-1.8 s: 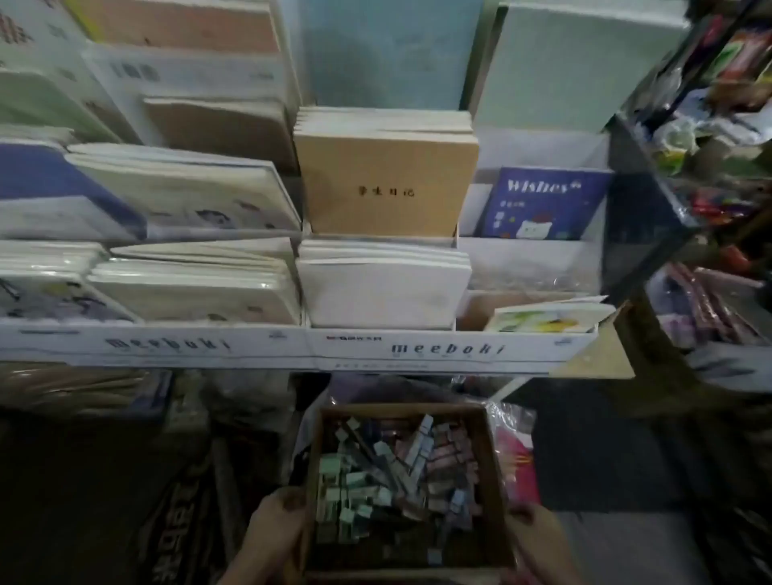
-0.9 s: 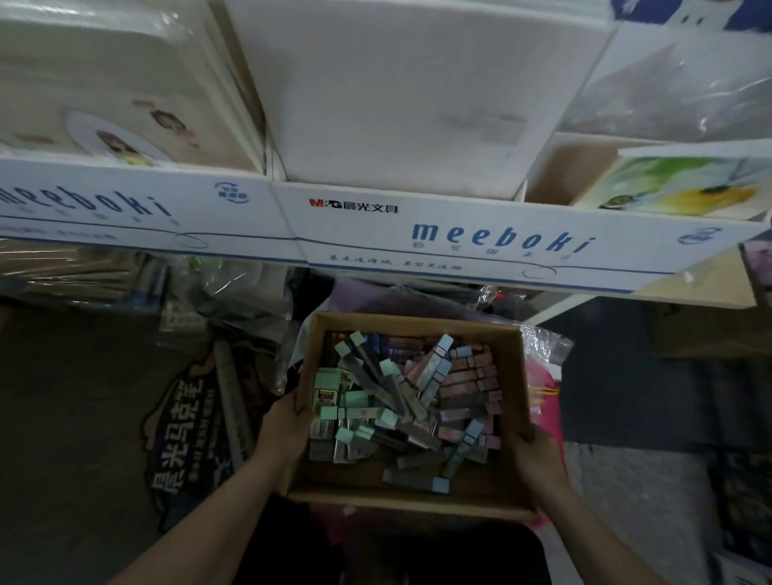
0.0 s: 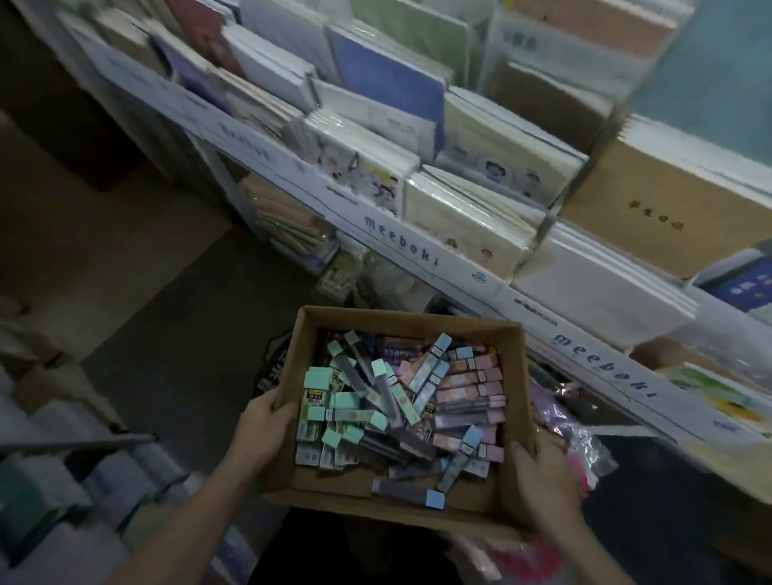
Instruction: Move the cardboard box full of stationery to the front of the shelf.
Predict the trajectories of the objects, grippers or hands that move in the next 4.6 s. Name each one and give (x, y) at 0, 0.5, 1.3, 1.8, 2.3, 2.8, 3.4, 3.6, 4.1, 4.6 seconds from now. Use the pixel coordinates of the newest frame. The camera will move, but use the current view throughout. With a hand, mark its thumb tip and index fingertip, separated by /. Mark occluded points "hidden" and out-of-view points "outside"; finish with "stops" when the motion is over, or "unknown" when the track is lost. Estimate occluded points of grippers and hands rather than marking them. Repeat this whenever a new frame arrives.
cardboard box of stationery: (404, 417) (255, 340) (46, 205) outside outside outside outside outside outside outside
left hand: (293, 406)/(305, 407) (113, 347)/(125, 341) outside outside outside outside outside outside outside outside
right hand: (514, 442)/(507, 447) (331, 326)/(325, 334) (101, 132)/(105, 140) outside outside outside outside outside outside outside

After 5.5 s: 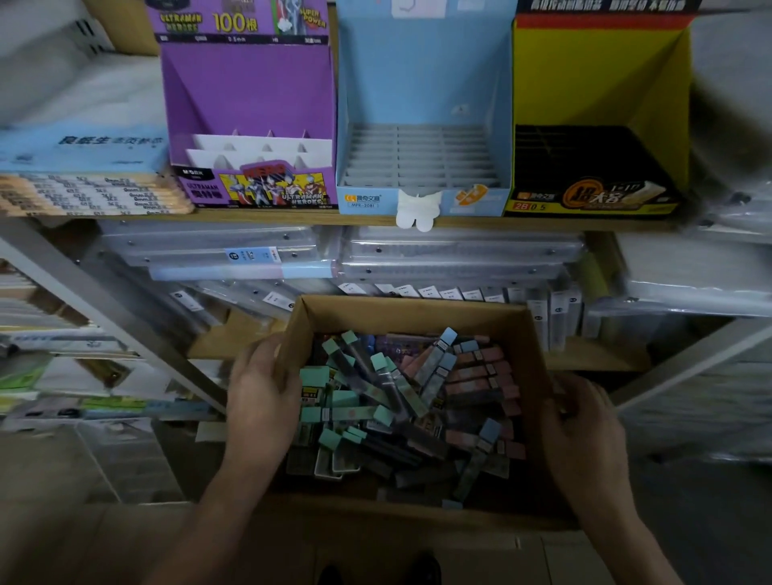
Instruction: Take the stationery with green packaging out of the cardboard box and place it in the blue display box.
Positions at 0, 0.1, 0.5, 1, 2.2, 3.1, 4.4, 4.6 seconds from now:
green pencil lead case: hidden hidden hidden hidden (380, 391) (389, 364) (403, 90) (396, 67)
green pencil lead case: hidden hidden hidden hidden (360, 378) (370, 350) (284, 120) (285, 111)
green pencil lead case: hidden hidden hidden hidden hidden (358, 366) (255, 155) (255, 149)
left hand: (294, 365)/(287, 332) (318, 368)/(311, 330) (358, 375)/(347, 361) (364, 370)/(329, 349) (378, 403)/(375, 398) (377, 363)/(384, 347) (302, 151)/(315, 154) (302, 146)/(311, 149)
right hand: (546, 401)/(549, 380) (531, 385)/(526, 364) (440, 359)/(447, 377) (417, 352)/(442, 350) (378, 388)/(380, 383) (384, 376)/(374, 357) (392, 96)/(396, 77) (390, 74)/(400, 61)

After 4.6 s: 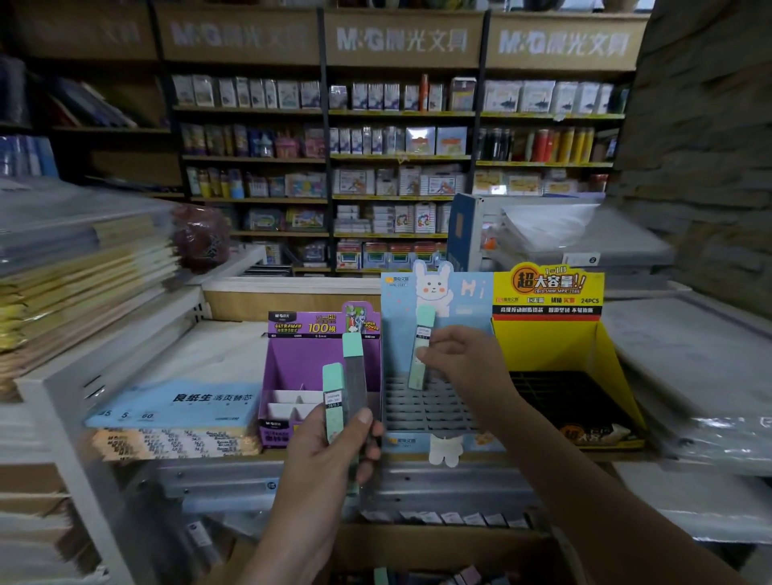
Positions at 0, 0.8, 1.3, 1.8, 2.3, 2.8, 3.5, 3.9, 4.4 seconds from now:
green pencil lead case: (421, 347) (398, 349) stops
green pencil lead case: (356, 388) (355, 385) (366, 386) (394, 373) (417, 355) (417, 338) (407, 348) stops
green pencil lead case: (334, 416) (336, 413) (345, 414) (363, 411) (358, 409) (341, 412) (341, 411) (362, 408) (385, 397)
green pencil lead case: hidden hidden hidden (379, 396) (374, 394) (355, 407) (355, 408) (351, 400) (367, 414)
left hand: (369, 415)/(371, 413) (367, 414)/(369, 404) (377, 415)/(377, 405) (399, 412)/(393, 398) (372, 398)/(383, 410) (347, 421)/(367, 414) (350, 419)/(365, 415) (369, 413)/(371, 421) (386, 408)/(387, 410)
right hand: (418, 353)/(423, 344) (402, 348)/(404, 339) (397, 351)/(399, 359) (385, 330)/(406, 368) (424, 320)/(428, 313) (425, 320)/(428, 312) (416, 328)/(408, 319) (412, 331)/(415, 333) (391, 371)/(391, 367)

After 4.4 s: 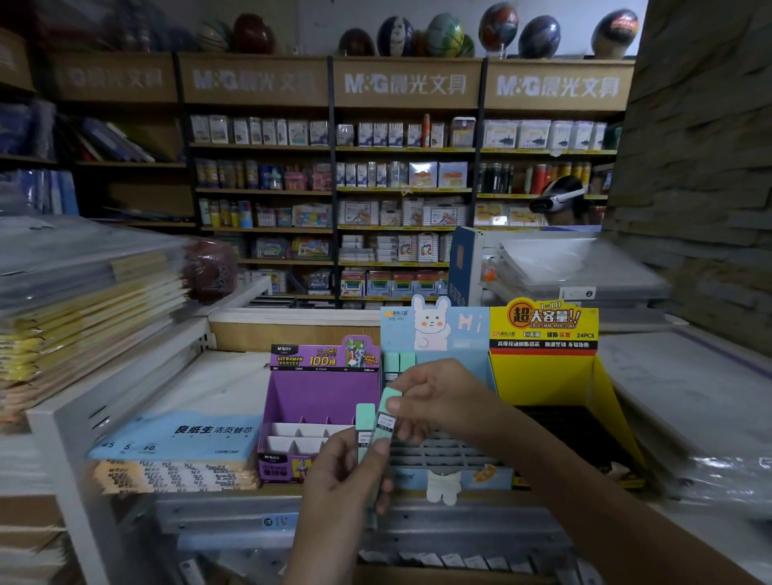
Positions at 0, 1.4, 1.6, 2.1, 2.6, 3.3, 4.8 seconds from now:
green pencil lead case: (382, 432) (391, 386) stops
green pencil lead case: (364, 449) (330, 450) (336, 447) (370, 393) (401, 347) (409, 375) (405, 384)
left hand: (383, 443)/(383, 446) (329, 439)/(345, 449) (335, 437)/(345, 444) (374, 382)/(379, 382) (408, 343)/(397, 336) (424, 368)/(417, 354) (413, 367)/(409, 356)
right hand: (388, 405)/(388, 402) (398, 365)/(398, 362) (402, 371)/(398, 360) (437, 430)/(434, 443) (437, 444)/(428, 449) stops

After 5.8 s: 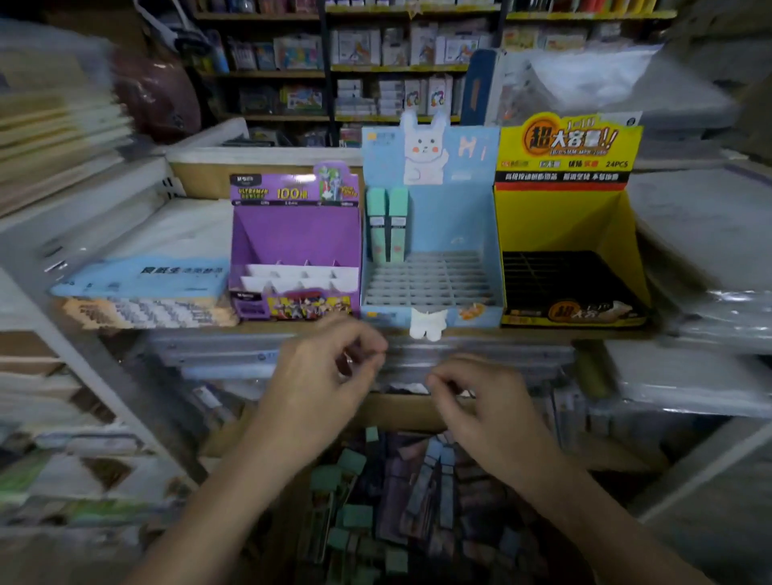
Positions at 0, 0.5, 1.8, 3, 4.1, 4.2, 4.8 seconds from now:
green pencil lead case: hidden hidden hidden (396, 474) (373, 383) (369, 362) (348, 273)
blue pencil lead case: hidden hidden (425, 473) (411, 477) (423, 384) (432, 351) (435, 221)
blue pencil lead case: hidden hidden hidden hidden (360, 385) (352, 366) (328, 275)
left hand: (376, 356)/(382, 350) (364, 519)/(358, 481) (384, 466)/(367, 453) (396, 477)/(392, 487) (377, 392)/(382, 377) (371, 373)/(372, 355) (352, 276)/(361, 281)
right hand: (432, 377)/(430, 394) (453, 492)/(459, 500) (406, 480)/(430, 461) (405, 490)/(406, 492) (425, 351)/(423, 379) (438, 319)/(436, 347) (453, 186)/(455, 179)

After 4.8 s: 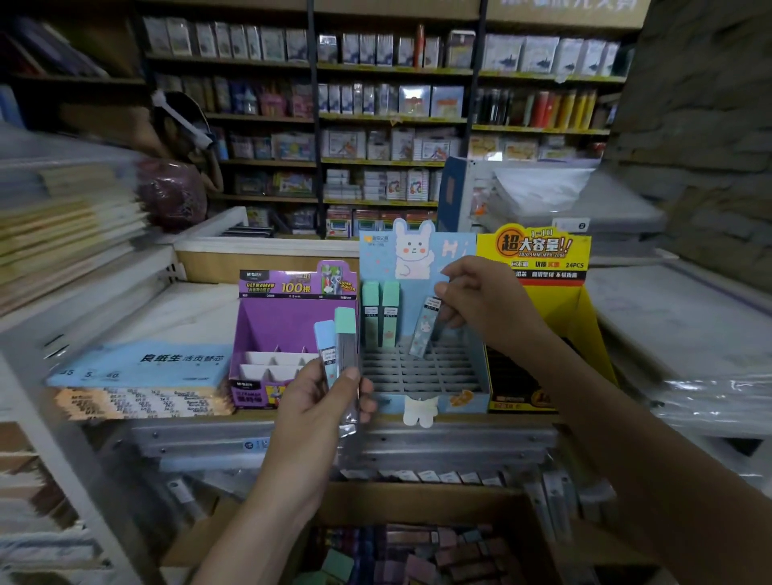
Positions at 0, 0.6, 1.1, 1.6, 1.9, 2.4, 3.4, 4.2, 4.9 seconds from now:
green pencil lead case: (347, 365) (340, 330) (348, 334) (380, 336) (400, 352) (409, 313) (376, 320) stops
blue pencil lead case: (427, 321) (418, 304) (406, 313) stops
blue pencil lead case: (329, 368) (322, 329) (331, 331) (359, 349) (374, 352) (343, 354) (295, 346) (328, 326) (413, 279)
left hand: (351, 368)/(359, 373) (344, 331)/(353, 333) (352, 335)/(362, 336) (389, 352)/(388, 350) (421, 373)/(408, 348) (354, 348)/(369, 358) (302, 335)/(321, 339) (331, 312)/(347, 318) (418, 276)/(413, 279)
right hand: (439, 285)/(440, 279) (428, 277)/(424, 270) (417, 289)/(413, 285) (406, 293)/(409, 306) (401, 312)/(404, 320) (426, 286)/(434, 276) (382, 293)/(375, 285) (456, 317)/(449, 313) (521, 373)/(528, 388)

